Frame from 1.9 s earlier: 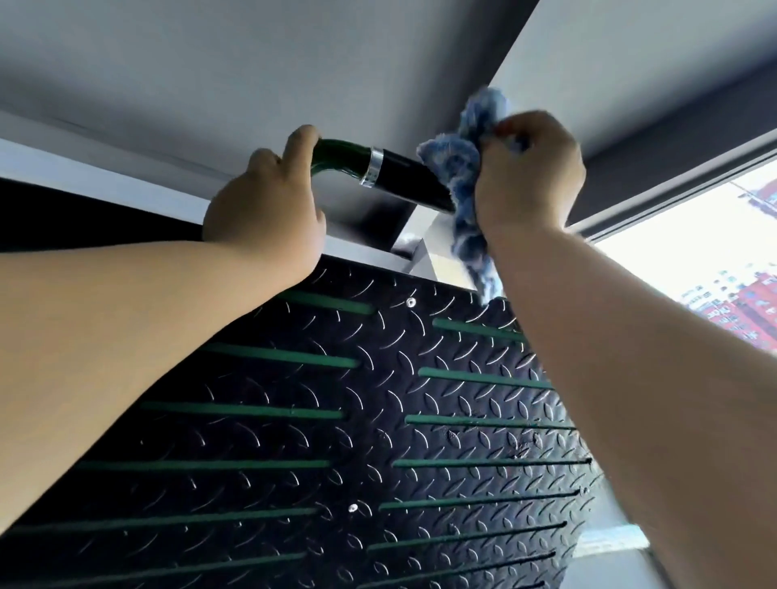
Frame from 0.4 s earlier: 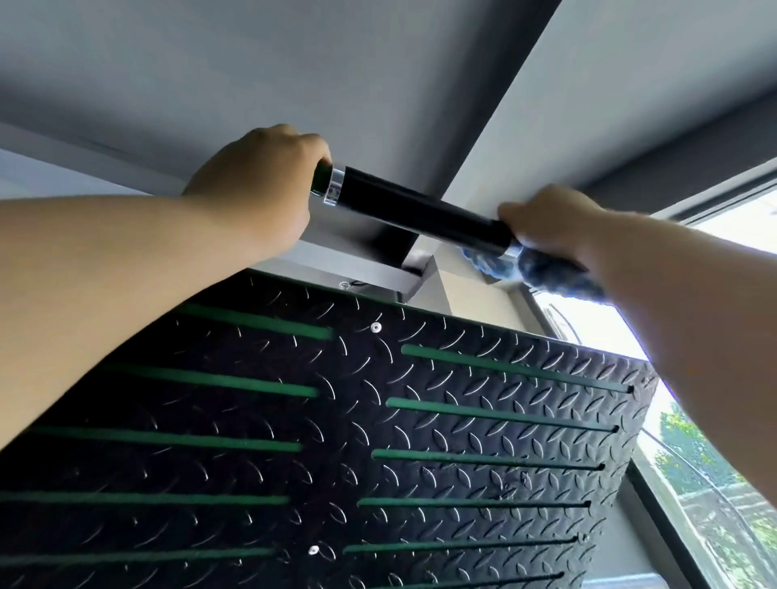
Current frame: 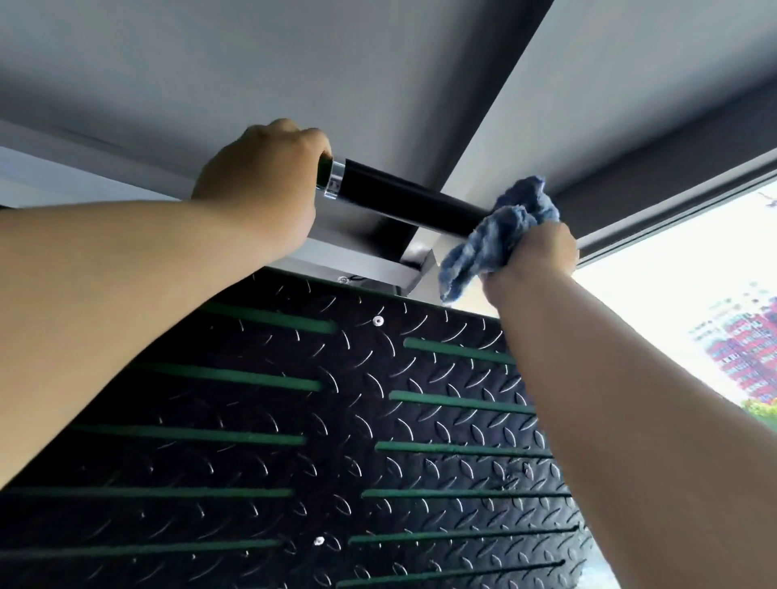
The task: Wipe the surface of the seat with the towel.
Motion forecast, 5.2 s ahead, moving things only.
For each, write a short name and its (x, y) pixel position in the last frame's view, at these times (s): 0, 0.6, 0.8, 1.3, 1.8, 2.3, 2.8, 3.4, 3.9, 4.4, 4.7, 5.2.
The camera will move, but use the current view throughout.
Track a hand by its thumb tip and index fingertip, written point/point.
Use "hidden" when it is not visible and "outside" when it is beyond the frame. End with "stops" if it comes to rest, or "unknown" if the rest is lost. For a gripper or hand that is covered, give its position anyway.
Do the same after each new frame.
blue and white striped towel: (498, 237) (309, 247) (394, 251) (373, 266) (506, 303) (190, 383) outside outside outside outside outside (64, 320)
left hand: (286, 172)/(313, 154) (273, 169)/(314, 142) (262, 182)/(314, 139) (257, 217)/(310, 147) (280, 255)/(319, 188) (226, 352)/(216, 305) outside outside outside outside outside outside/(63, 322)
right hand: (526, 229)/(518, 222) (323, 227)/(292, 212) (423, 241)/(417, 229) (401, 233)/(385, 226) (511, 274)/(507, 260) (220, 284)/(149, 317) (148, 238)/(115, 183) (67, 218)/(105, 221) (56, 231)/(101, 221) (58, 235)/(93, 214) (58, 237)/(92, 212) (161, 264)/(153, 203)

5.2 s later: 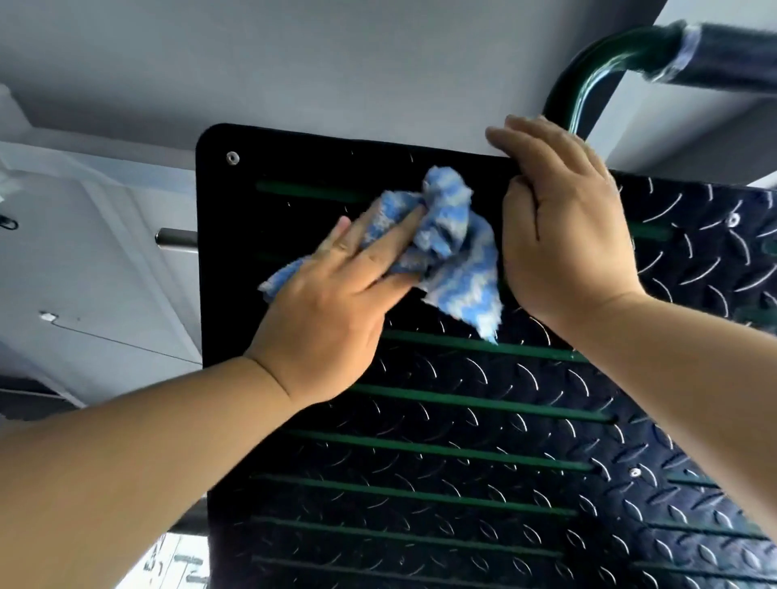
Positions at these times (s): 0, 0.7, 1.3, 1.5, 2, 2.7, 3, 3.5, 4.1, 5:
blue and white striped towel: (431, 243) (573, 244) (563, 151) (571, 277) (601, 244) (587, 301) (742, 264) (583, 260) (636, 245) (634, 317)
left hand: (380, 280)/(424, 247) (473, 239)/(515, 213) (463, 207)/(509, 179) (497, 320)/(534, 306) (528, 282)/(564, 265) (531, 342)/(559, 303) (491, 272)/(525, 199) (494, 287)/(520, 206) (491, 282)/(524, 208) (446, 305)/(494, 247)
right hand: (526, 174)/(498, 121) (674, 183)/(635, 146) (667, 202)/(642, 162) (673, 197)/(641, 163) (688, 187)/(642, 157) (664, 302)/(639, 236) (592, 286)/(628, 210) (574, 311)/(553, 280) (638, 304)/(606, 237) (620, 386)/(584, 308)

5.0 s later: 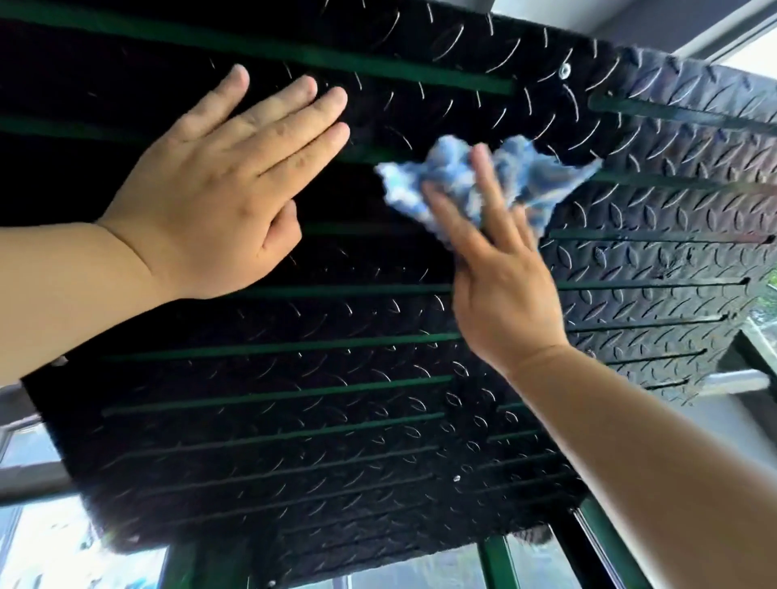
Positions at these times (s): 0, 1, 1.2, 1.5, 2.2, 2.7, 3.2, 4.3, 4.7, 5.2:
blue and white striped towel: (483, 182) (522, 218) (430, 350) (447, 245) (358, 368) (310, 351) (294, 358) (247, 380) (226, 327) (151, 284)
left hand: (292, 183)/(336, 108) (284, 299)/(325, 239) (283, 296)/(327, 236) (285, 300)/(325, 238) (231, 315)/(284, 252) (176, 335)/(234, 267) (149, 351)/(213, 282) (194, 344)/(217, 318) (205, 319)/(218, 265) (162, 325)/(203, 272)
right hand: (477, 255)/(438, 177) (480, 284)/(474, 203) (427, 410)/(380, 346) (435, 295)/(430, 240) (390, 384)/(373, 352) (344, 355)/(325, 314) (342, 358)/(314, 309) (280, 384)/(272, 318) (336, 289)/(324, 200) (328, 295)/(321, 211)

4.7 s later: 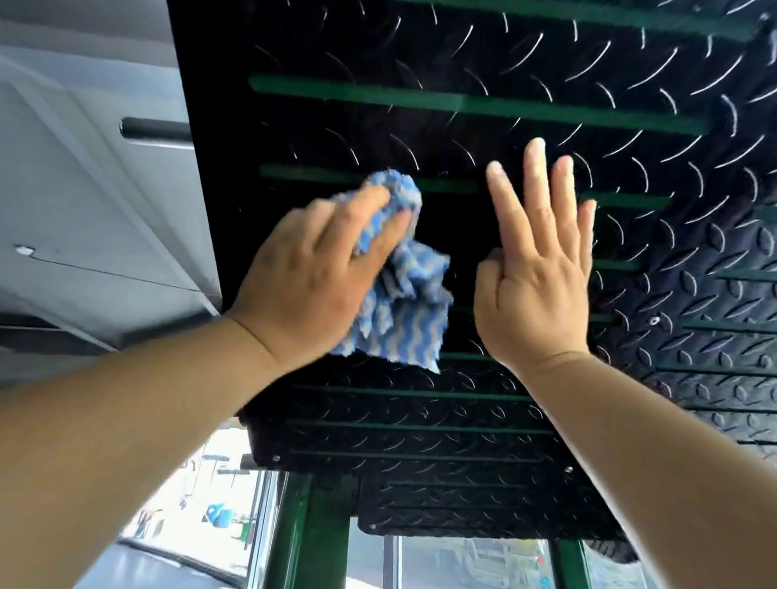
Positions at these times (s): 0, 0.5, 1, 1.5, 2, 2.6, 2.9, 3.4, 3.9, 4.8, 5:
blue and white striped towel: (391, 282) (334, 236) (340, 270) (304, 310) (302, 343) (296, 435) (321, 346) (337, 392) (331, 469) (419, 483) (461, 351)
left hand: (375, 272)/(389, 223) (340, 273)/(376, 228) (315, 297)/(364, 273) (293, 324)/(340, 324) (294, 370)/(327, 364) (310, 443)/(330, 438) (330, 361)/(358, 355) (354, 399)/(369, 383) (345, 491)/(350, 497) (430, 504)/(436, 512) (494, 366)/(513, 356)
right hand: (499, 255)/(503, 162) (485, 261)/(498, 173) (471, 266)/(493, 183) (416, 305)/(442, 214) (386, 384)/(395, 300) (403, 447)/(394, 370) (393, 450)/(394, 377) (409, 482)/(396, 411) (436, 494)/(416, 422) (528, 473)/(520, 402) (560, 456)/(565, 385)

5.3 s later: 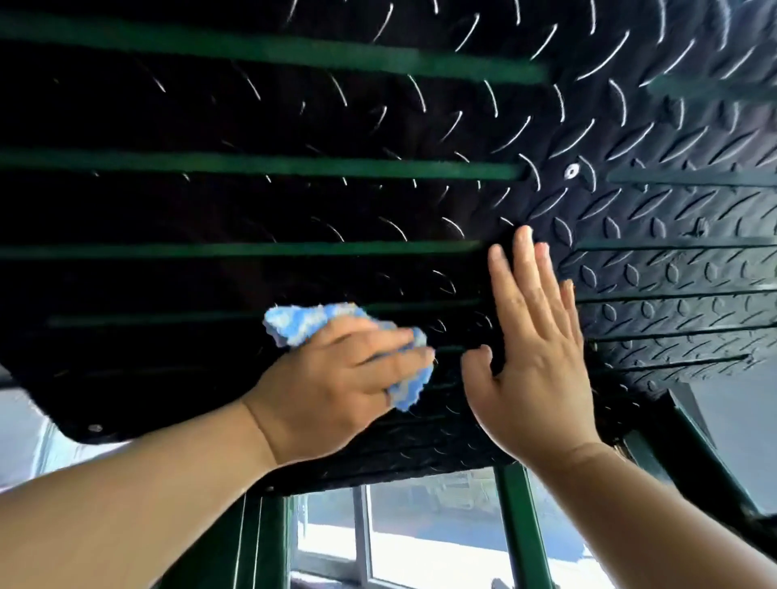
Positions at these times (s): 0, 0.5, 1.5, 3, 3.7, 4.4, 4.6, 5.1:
blue and white striped towel: (358, 342) (356, 149) (484, 363) (377, 452) (313, 467) (308, 503) (316, 442) (359, 469)
left hand: (387, 366)/(394, 374) (468, 197)/(475, 199) (511, 385)/(504, 397) (245, 467)/(249, 437) (222, 490)/(250, 477) (217, 493)/(254, 472) (219, 494)/(253, 470) (288, 478)/(297, 477)
right hand: (484, 346)/(496, 246) (515, 356)/(528, 260) (578, 397)/(601, 315) (373, 442)/(398, 415) (306, 463)/(307, 443) (324, 498)/(324, 476) (331, 455)/(333, 427) (374, 485)/(368, 459)

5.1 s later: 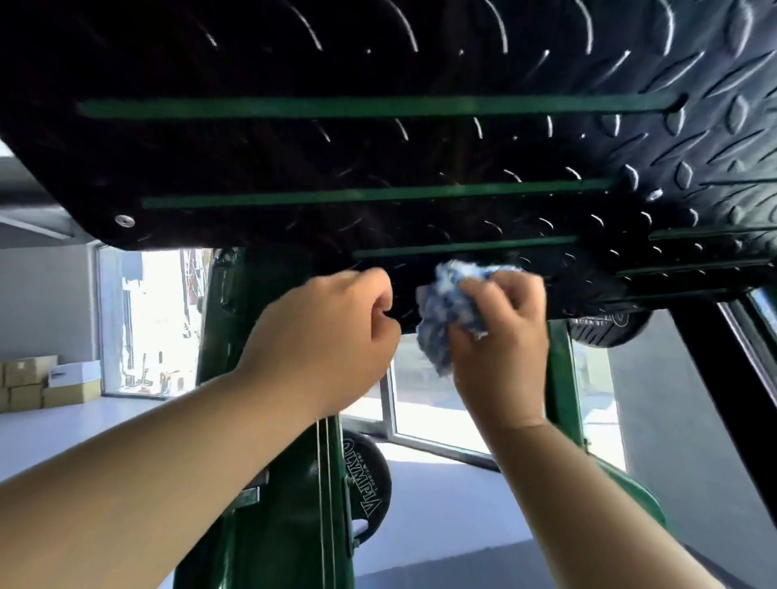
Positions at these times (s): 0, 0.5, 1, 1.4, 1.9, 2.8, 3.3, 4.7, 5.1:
blue and white striped towel: (452, 310) (508, 329) (543, 350) (460, 334) (433, 340) outside hidden hidden hidden
left hand: (382, 305)/(390, 307) (440, 320)/(452, 311) (442, 322)/(452, 316) (423, 327)/(434, 325) (354, 329)/(368, 330) (754, 158)/outside unknown
right hand: (470, 326)/(464, 297) (519, 337)/(511, 314) (565, 337)/(570, 316) (482, 328)/(495, 311) (439, 340)/(439, 335) outside unknown

